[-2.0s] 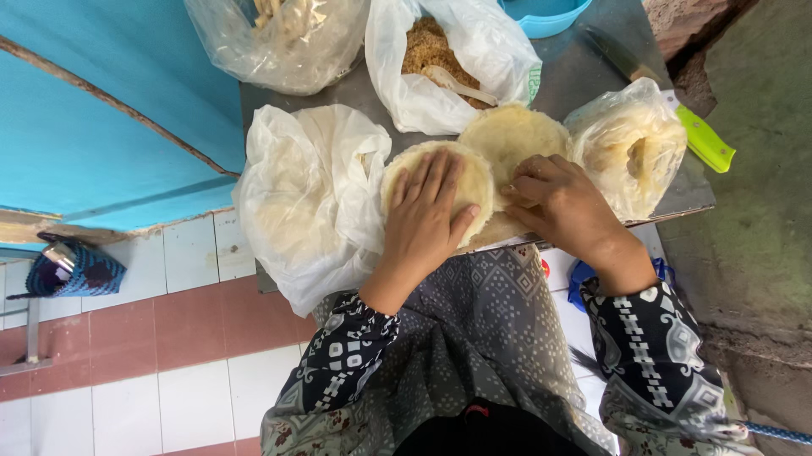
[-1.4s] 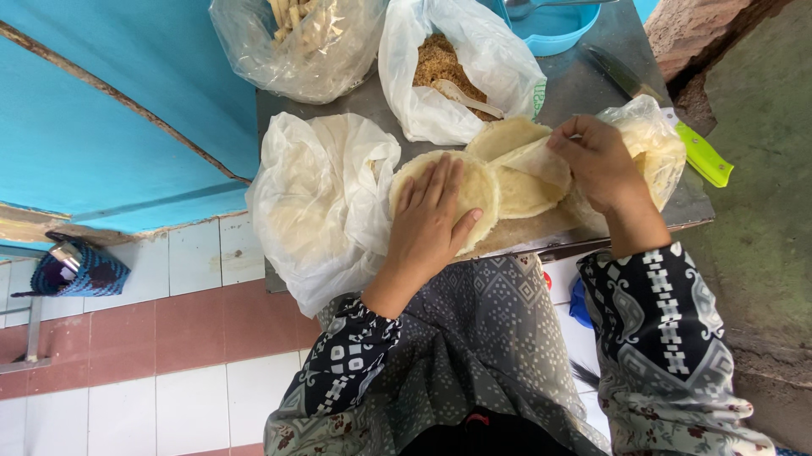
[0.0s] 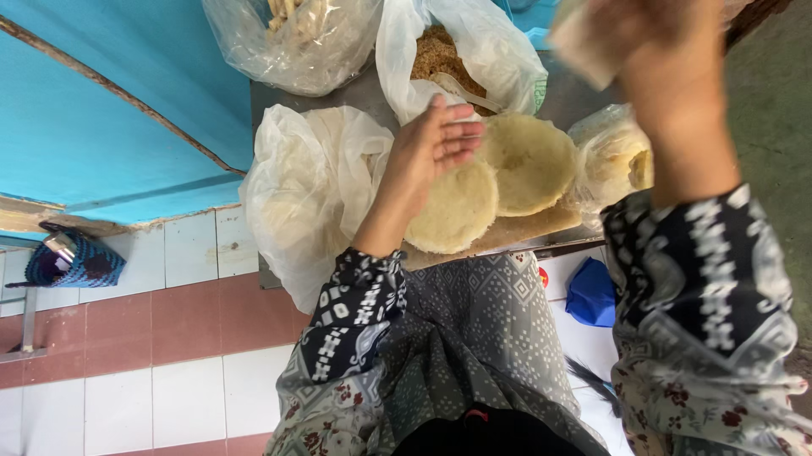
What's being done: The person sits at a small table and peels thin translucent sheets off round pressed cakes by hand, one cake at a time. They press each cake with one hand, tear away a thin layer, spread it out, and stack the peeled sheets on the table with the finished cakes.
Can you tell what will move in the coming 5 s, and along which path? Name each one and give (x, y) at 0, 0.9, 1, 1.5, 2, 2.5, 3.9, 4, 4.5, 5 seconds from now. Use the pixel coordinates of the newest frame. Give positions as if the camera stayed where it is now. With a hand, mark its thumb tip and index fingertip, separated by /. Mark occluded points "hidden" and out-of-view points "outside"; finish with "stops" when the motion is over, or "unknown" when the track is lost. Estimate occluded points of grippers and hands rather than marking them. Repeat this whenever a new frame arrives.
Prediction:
thin round pastry sheet: (586, 41) (461, 177) (455, 179) (398, 191) (470, 188) (445, 201) (438, 228) stops
thin round pastry sheet: hidden hidden hidden hidden hidden hidden (429, 124) (393, 167) (386, 153) (437, 231)
thin round pastry sheet: (525, 162) (525, 162) (525, 162) (525, 162) (525, 162) (525, 162) (482, 145) (446, 182) (525, 121) (529, 126)
left hand: (437, 101)/(469, 113) (440, 151)/(442, 122) (432, 143)/(437, 124) (397, 164)/(397, 140) (454, 154)/(458, 124) (407, 170)/(405, 163) (430, 173)/(418, 139) (418, 169)/(418, 151) (343, 168)/(351, 165) (438, 205)/(439, 193)
right hand: (613, 10)/(606, 8) (508, 163)/(488, 154) (496, 160)/(486, 153) (452, 184)/(444, 185) (522, 169)/(499, 148) (473, 177)/(477, 152) (513, 119)/(508, 115) (469, 149)/(465, 144) (599, 89)/(593, 77) (483, 194)/(465, 181)

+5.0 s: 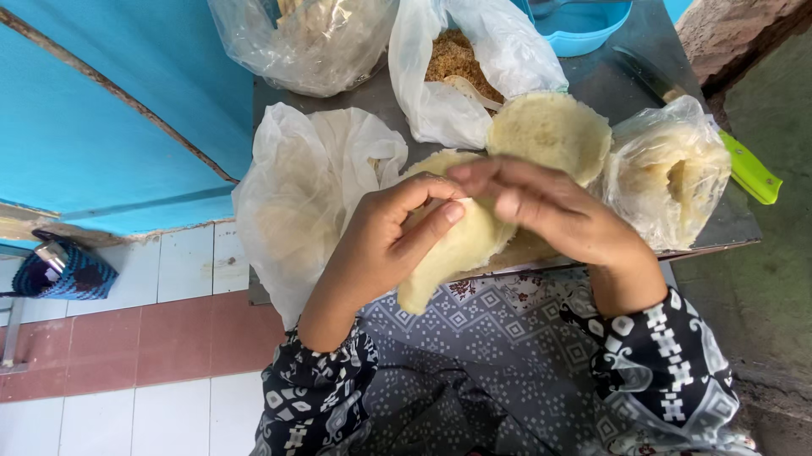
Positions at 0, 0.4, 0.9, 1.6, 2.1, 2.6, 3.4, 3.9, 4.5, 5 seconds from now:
thin round pastry sheet: (454, 241) (462, 212) (458, 246) stops
thin round pastry sheet: hidden hidden hidden hidden hidden hidden (393, 174) (454, 189) (437, 203) (430, 194)
thin round pastry sheet: (549, 137) (549, 137) (555, 127) (543, 128) (465, 164) (469, 169) (622, 66) (534, 129) stops
left hand: (451, 216)/(452, 203) (428, 187)/(422, 174) (412, 177)/(409, 150) (467, 197)/(458, 157) (443, 189)/(447, 178) (434, 184)/(441, 176) (358, 170)/(365, 157) (437, 202)/(442, 181) (415, 175)/(425, 165) (418, 181)/(420, 178)
right hand: (501, 206)/(480, 191) (488, 181)/(493, 182) (506, 155)/(505, 148) (550, 139)/(546, 129) (473, 181)/(467, 178) (485, 159)/(485, 157) (615, 103)/(619, 103) (458, 205)/(476, 182) (483, 176)/(485, 162) (462, 169)/(454, 162)

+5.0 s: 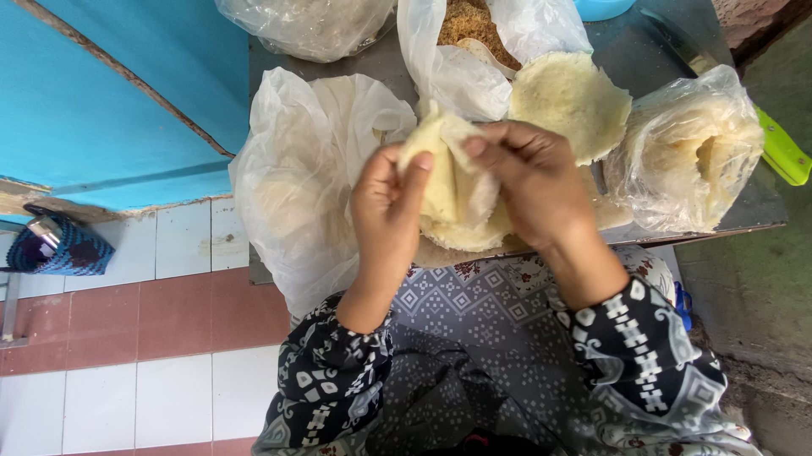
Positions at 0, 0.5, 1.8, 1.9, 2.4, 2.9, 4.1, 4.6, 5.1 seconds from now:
thin round pastry sheet: (477, 177) (497, 135) (462, 172) (465, 175) (476, 185) (483, 183) (487, 221) stops
thin round pastry sheet: (438, 171) (334, 156) (306, 172) (306, 172) (306, 172) (306, 172) (456, 131) (459, 160) (459, 172)
left hand: (426, 157)/(427, 154) (260, 138)/(262, 128) (433, 234)/(449, 218) (431, 242)/(449, 223) (474, 212)/(467, 174) (499, 225)/(482, 161) (403, 171)/(385, 136) (463, 168)/(442, 144) (426, 163)/(425, 154)
right hand: (474, 145)/(465, 136) (578, 103)/(571, 99) (506, 218)/(494, 204) (519, 225)/(504, 209) (527, 160)/(531, 147) (500, 158)/(507, 130) (499, 81)/(487, 78) (480, 160)/(471, 122) (490, 149)/(482, 130)

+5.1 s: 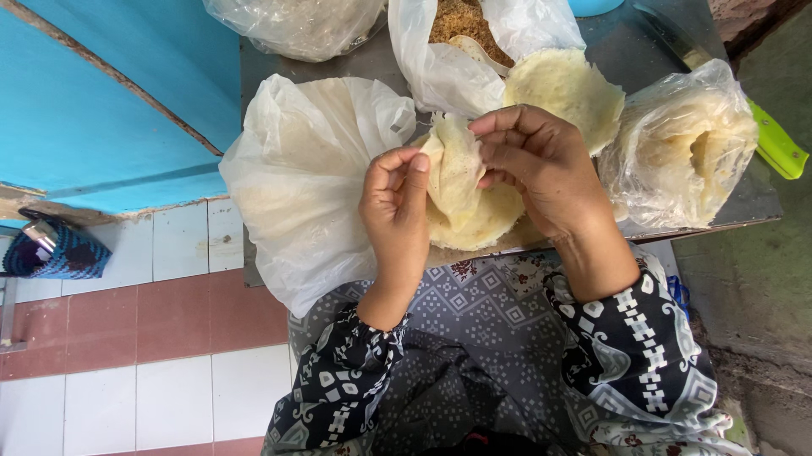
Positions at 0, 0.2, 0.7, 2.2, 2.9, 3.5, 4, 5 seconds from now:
thin round pastry sheet: (453, 171) (462, 173) (460, 177) (501, 220) (465, 184) (474, 183) stops
thin round pastry sheet: hidden hidden hidden (583, 106) (583, 106) (560, 111) (575, 110) (491, 223)
left hand: (420, 162)/(419, 153) (438, 174)/(435, 164) (408, 165)/(434, 160) (450, 205)/(440, 151) (413, 157)/(403, 121) (497, 207)/(482, 149) (486, 173)/(489, 127) (441, 217)/(435, 208)
right hand: (485, 147)/(476, 127) (464, 156)/(463, 133) (497, 140)/(497, 125) (533, 183)/(528, 172) (493, 138)/(493, 126) (559, 147)/(560, 130) (586, 94)/(586, 91) (509, 187)/(504, 179)

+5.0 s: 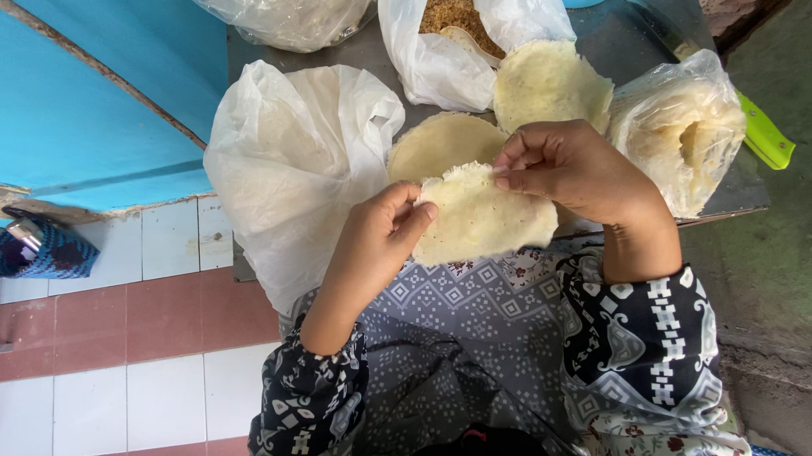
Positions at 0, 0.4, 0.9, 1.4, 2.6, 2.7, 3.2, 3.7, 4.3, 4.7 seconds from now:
thin round pastry sheet: (482, 215) (454, 175) (468, 215) stops
thin round pastry sheet: (551, 86) (551, 86) (534, 86) (548, 83) (476, 152) (477, 151) (477, 163) (500, 148) (496, 131) (569, 88)
thin round pastry sheet: hidden hidden hidden hidden hidden hidden hidden (456, 156) (368, 136) (328, 161)
left hand: (433, 210)/(427, 202) (410, 140)/(402, 136) (391, 135)/(384, 116) (467, 148)/(470, 124) (441, 143)/(449, 132) (430, 135)/(439, 129) (446, 147)/(452, 133) (427, 137)/(437, 127) (289, 128)/(296, 113) (310, 137)/(299, 103)
right hand: (501, 180)/(496, 172) (471, 129)/(475, 121) (531, 102)/(531, 99) (563, 85)/(565, 83) (499, 133)/(497, 126) (512, 123)/(511, 117) (513, 120)/(513, 114) (538, 107)/(535, 98) (556, 103)/(541, 91) (606, 45)/(601, 36)

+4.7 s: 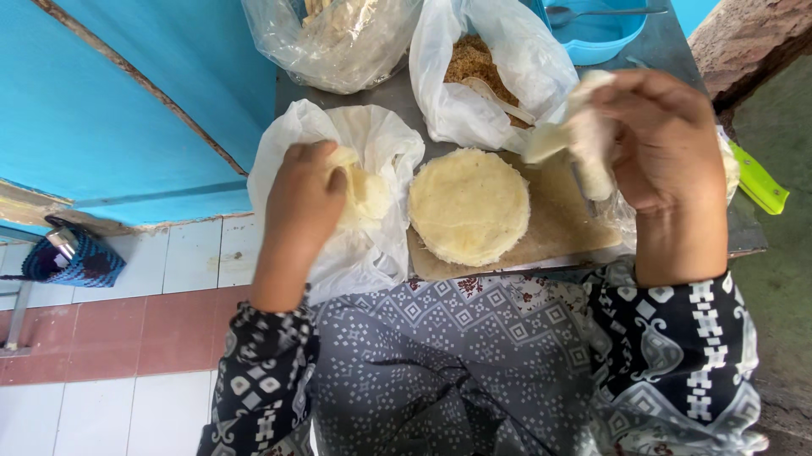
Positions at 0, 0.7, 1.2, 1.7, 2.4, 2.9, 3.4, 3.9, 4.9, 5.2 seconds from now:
thin round pastry sheet: (577, 133) (465, 154) (470, 198) (468, 203) (505, 230) (505, 230) hidden hidden hidden hidden
thin round pastry sheet: (355, 187) (330, 179) (330, 179) (346, 189) (437, 231) (480, 223) (473, 204) (446, 202) stops
white plastic bag of pastry sheets: (340, 203) (340, 203) (340, 203) (340, 203) (340, 203) (340, 203) (340, 203) (326, 188) (315, 189) (316, 179)
left hand: (339, 166)/(332, 135) (433, 180)/(441, 173) (433, 245)/(440, 234) (320, 178)/(295, 177) (429, 177)/(422, 161) (449, 182)/(444, 174) (458, 157)/(449, 150) (391, 278)/(368, 241) (221, 184)/(234, 173) (377, 226)/(379, 206)
right hand: (611, 98)/(606, 90) (502, 165)/(495, 164) (512, 242)/(501, 223) (513, 225)/(502, 210) (464, 204)/(459, 190) (512, 186)/(507, 176) (504, 168)/(509, 168) (445, 221)/(438, 202) (375, 200)/(355, 190) (359, 185)/(352, 178)

